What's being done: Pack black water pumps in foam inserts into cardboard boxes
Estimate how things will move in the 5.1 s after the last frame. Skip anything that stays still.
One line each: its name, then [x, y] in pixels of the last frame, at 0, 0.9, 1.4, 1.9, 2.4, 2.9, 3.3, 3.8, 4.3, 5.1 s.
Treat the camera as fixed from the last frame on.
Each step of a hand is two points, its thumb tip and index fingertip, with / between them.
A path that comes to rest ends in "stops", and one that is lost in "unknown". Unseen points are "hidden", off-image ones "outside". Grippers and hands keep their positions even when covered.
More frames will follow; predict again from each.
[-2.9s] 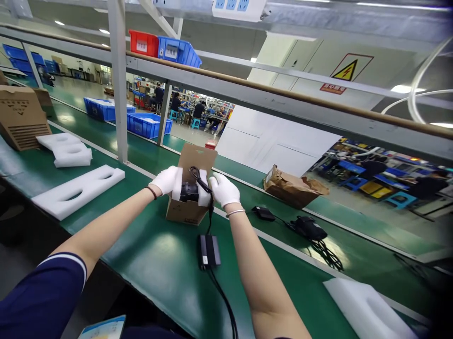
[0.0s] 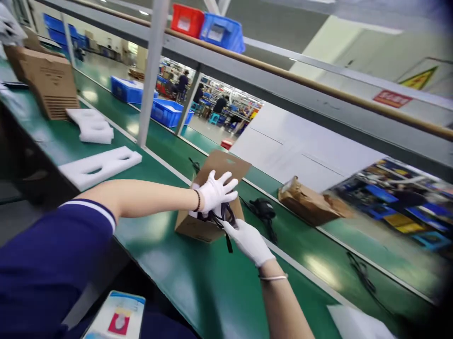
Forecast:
brown cardboard box: [207, 209] [213, 209] [215, 207] [217, 206] [227, 205] [221, 205] [216, 217] [225, 219] [226, 219] [225, 212]
black water pump in white foam inserts: [204, 213] [199, 211] [203, 210] [202, 209] [209, 204] [215, 208] hidden hidden hidden hidden
black power adapter with cable: [225, 217] [203, 210] [210, 204] [207, 206] [207, 199] [216, 200] hidden hidden hidden hidden
left hand: [205, 211]/[236, 198] [196, 205]/[202, 209] [204, 200]/[208, 196] [210, 196]/[209, 197] [207, 217]/[206, 186] [204, 229]/[216, 209] [211, 217]/[199, 188] [200, 232]/[206, 216] [206, 236]/[198, 216] [212, 230]/[200, 214]
right hand: [222, 222]/[226, 233] [201, 212]/[205, 214] [212, 207]/[217, 196] [203, 213]/[207, 201] [200, 221]/[205, 204] [224, 194]/[228, 183] [231, 216]/[226, 206] [220, 232]/[224, 223] [214, 231]/[213, 230] [214, 227]/[212, 223]

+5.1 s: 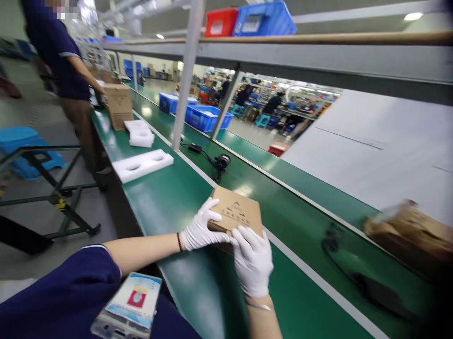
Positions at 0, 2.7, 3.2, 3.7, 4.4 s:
brown cardboard box: [235, 217] hidden hidden [211, 150] [211, 150]
brown cardboard box: hidden [267, 313] [259, 328] outside [235, 245]
right hand: [232, 238]/[229, 232] [314, 306]/[318, 329] outside outside [296, 322]/[296, 336]

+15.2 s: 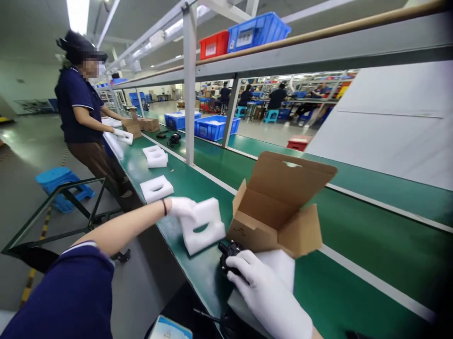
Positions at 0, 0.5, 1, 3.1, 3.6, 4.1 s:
black water pump: [231, 256] [222, 270] [236, 271] hidden [255, 245] [272, 204]
white foam insert: [273, 278] [256, 268] [262, 285] hidden [301, 245] [295, 205]
white foam insert: hidden [210, 244] [218, 250] [215, 249] [228, 226] [255, 192]
right hand: [233, 270]/[226, 269] [218, 261]/[218, 262] [266, 280]/[272, 283] unknown

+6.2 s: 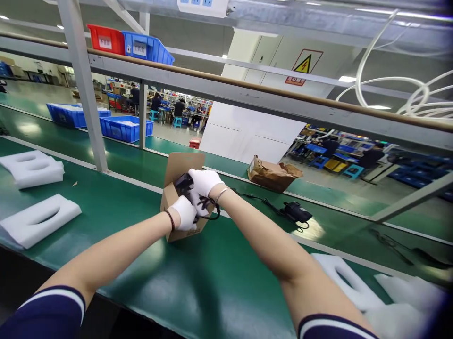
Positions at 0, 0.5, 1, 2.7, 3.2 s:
brown cardboard box: [184, 202] [184, 205] [193, 212] hidden [187, 217]
black water pump: [184, 190] [180, 223] [193, 213] hidden [181, 218]
white foam insert: [200, 202] [201, 209] [203, 218] hidden [194, 207]
black power adapter with cable: [185, 184] [182, 221] [192, 205] hidden [184, 212]
left hand: [197, 226]/[196, 216] [190, 235]/[189, 224] [190, 215]/[177, 210] unknown
right hand: [196, 184]/[194, 178] [168, 202]/[173, 208] [181, 191]/[185, 200] unknown

